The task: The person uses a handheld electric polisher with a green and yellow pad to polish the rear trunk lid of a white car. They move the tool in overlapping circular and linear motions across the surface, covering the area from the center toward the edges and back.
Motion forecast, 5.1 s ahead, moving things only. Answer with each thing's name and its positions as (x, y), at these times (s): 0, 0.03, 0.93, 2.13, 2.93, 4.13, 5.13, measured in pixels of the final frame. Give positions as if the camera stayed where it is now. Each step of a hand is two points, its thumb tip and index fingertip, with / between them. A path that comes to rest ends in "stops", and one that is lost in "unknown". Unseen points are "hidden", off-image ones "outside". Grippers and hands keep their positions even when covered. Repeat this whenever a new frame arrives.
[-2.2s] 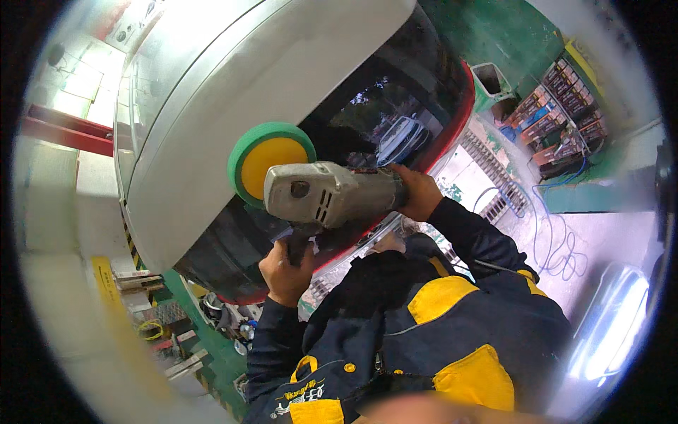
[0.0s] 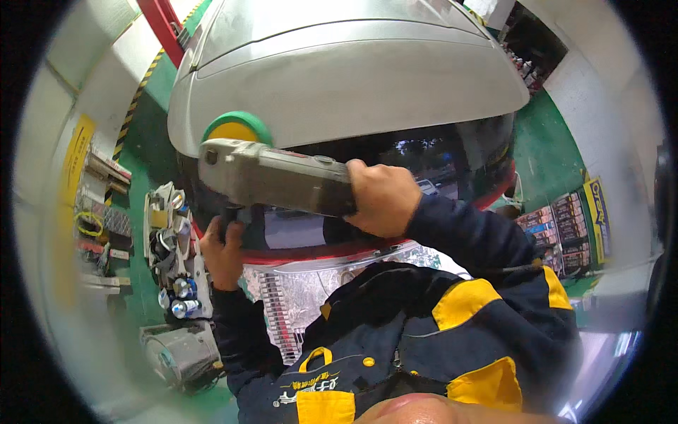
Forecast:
electric polisher with green and yellow pad: (270, 175) (262, 175) (397, 127) (223, 116) (198, 78) (199, 110) (250, 64)
left hand: (239, 220)/(235, 223) (231, 219)/(229, 224) (354, 169)/(335, 179) (198, 167)/(202, 182) (174, 113)/(179, 134) (174, 157)/(176, 172) (205, 102)/(202, 103)
right hand: (353, 212)/(360, 179) (342, 210)/(349, 177) (472, 191)/(469, 156) (320, 120)/(308, 92) (265, 71)/(266, 58) (270, 113)/(274, 94) (323, 92)/(328, 80)

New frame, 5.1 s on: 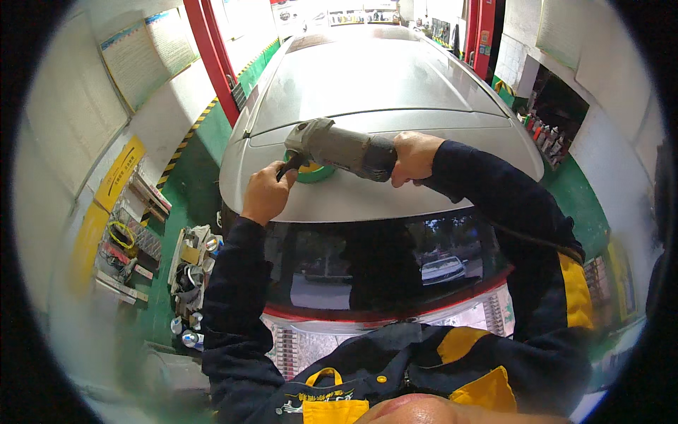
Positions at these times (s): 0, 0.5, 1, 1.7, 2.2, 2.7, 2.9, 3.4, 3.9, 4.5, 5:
electric polisher with green and yellow pad: (339, 149) (418, 145) (436, 148) (311, 144) (317, 134) (437, 141) (464, 150) (433, 156) (319, 166) (340, 177) (477, 189)
left hand: (294, 171)/(287, 170) (374, 160)/(362, 158) (400, 160)/(386, 159) (276, 166)/(270, 165) (280, 152)/(275, 153) (399, 152)/(385, 153) (437, 160)/(420, 160) (398, 171)/(383, 169) (284, 191)/(275, 191) (300, 208)/(290, 204) (446, 217)/(433, 207)
right hand: (398, 184)/(400, 174) (474, 191)/(468, 176) (491, 196)/(486, 179) (373, 171)/(370, 157) (371, 157)/(373, 146) (491, 184)/(486, 169) (514, 200)/(506, 182) (491, 202)/(480, 181) (385, 194)/(381, 177) (405, 209)/(399, 185) (519, 246)/(517, 220)

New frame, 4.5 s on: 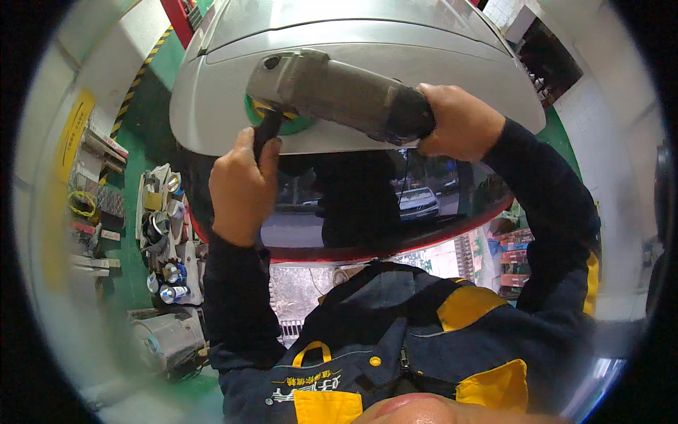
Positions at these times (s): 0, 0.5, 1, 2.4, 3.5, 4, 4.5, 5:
electric polisher with green and yellow pad: (334, 95) (499, 132) (492, 141) (420, 95) (385, 61) (239, 40) (272, 18) (339, 17)
left hand: (276, 140)/(260, 135) (465, 159)/(451, 144) (456, 172)/(444, 153) (361, 117)/(346, 108) (332, 84)/(315, 86) (201, 71)/(196, 76) (230, 42)/(224, 51) (285, 18)/(282, 22)
right hand: (422, 145)/(413, 112) (533, 204)/(532, 174) (528, 214)/(531, 183) (475, 163)/(479, 137) (460, 127)/(455, 103) (301, 57)/(312, 48) (333, 32)/(340, 26) (400, 33)/(406, 30)

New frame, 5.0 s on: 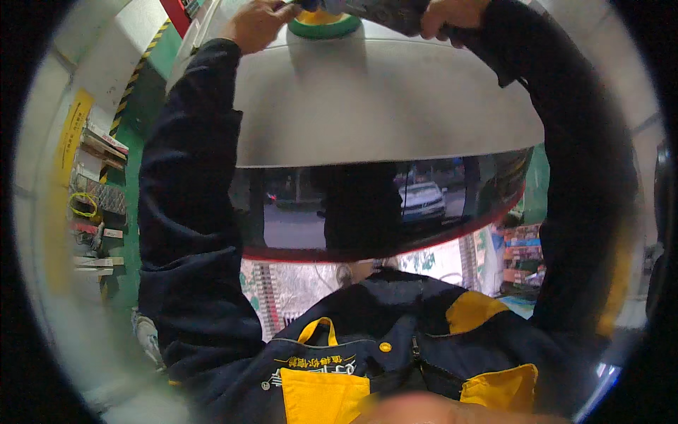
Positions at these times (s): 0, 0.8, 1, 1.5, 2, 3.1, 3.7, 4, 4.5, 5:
electric polisher with green and yellow pad: (355, 11) (286, 36) (255, 40) (236, 52) (351, 45) hidden (529, 98) (492, 83) (351, 60) (443, 61)
left hand: (290, 10)/(286, 15) (252, 31)/(265, 16) (221, 41)/(220, 33) (203, 40)/(200, 52) (325, 21)/(315, 26) (503, 68)/(503, 69) (493, 84)/(486, 79) (452, 72)/(432, 70) (303, 68)/(282, 72) (400, 58)/(375, 54)
right hand: (428, 35)/(434, 31) (395, 26)/(398, 23) (362, 31)/(365, 27) (356, 36)/(361, 30) (464, 59)/(466, 54) (556, 129)/(555, 130) (551, 146)/(555, 143) (521, 133)/(525, 126) (404, 60)/(403, 76) (475, 98)/(484, 103)

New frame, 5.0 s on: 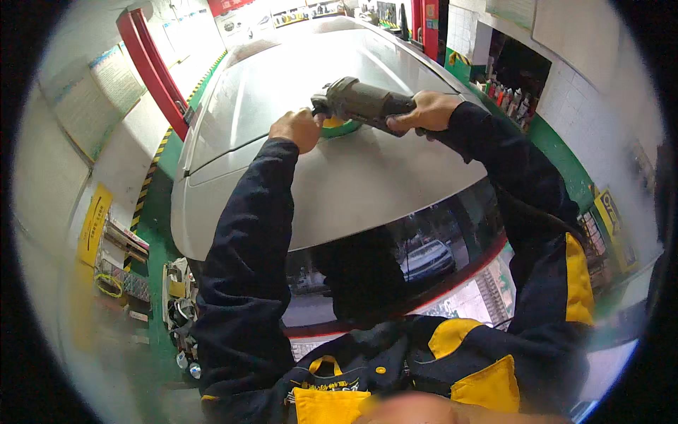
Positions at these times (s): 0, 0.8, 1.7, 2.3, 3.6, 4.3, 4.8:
electric polisher with green and yellow pad: (358, 104) (434, 95) (218, 149) (264, 137) hidden hidden (310, 121)
left hand: (321, 116)/(305, 120) (399, 100)/(384, 106) (199, 168)/(192, 175) (234, 155)/(222, 164) (440, 94)/(433, 95) (375, 102)/(375, 96) (260, 117)/(269, 105)
right hand: (392, 125)/(412, 128) (472, 130)/(475, 120) (254, 162)/(266, 146) (305, 159)/(314, 144) (518, 138)/(521, 133) (480, 133)/(486, 127) (392, 124)/(401, 113)

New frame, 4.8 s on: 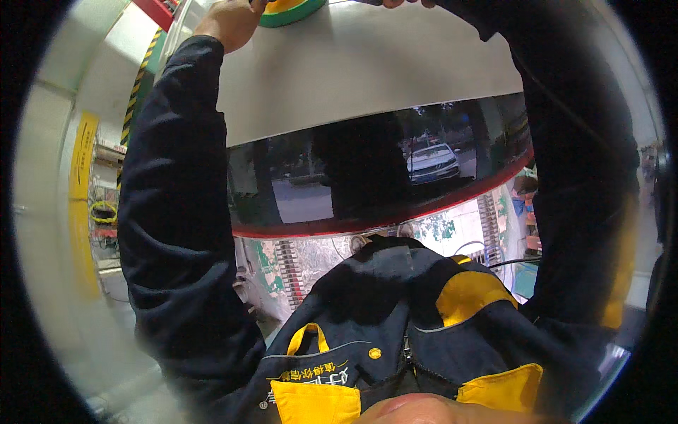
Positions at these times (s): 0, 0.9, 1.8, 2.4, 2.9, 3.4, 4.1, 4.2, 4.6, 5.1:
electric polisher with green and yellow pad: (293, 10) (214, 38) outside (499, 15) outside (223, 43) (245, 30) (266, 22) outside (443, 15)
left hand: (242, 12)/outside (190, 32)/(182, 30) outside outside outside/(316, 11) (203, 68)/(197, 68) (214, 53)/(207, 62) (231, 42)/(221, 53) (316, 9)/(302, 8) outside
right hand: (389, 13)/(402, 3) (346, 12)/(358, 1) (513, 44)/(518, 43) (534, 58)/(539, 54) (433, 25)/(440, 16) (268, 45)/(273, 33) (295, 36)/(307, 24) (319, 32)/(328, 19) (428, 26)/(439, 18) (522, 50)/(524, 43)

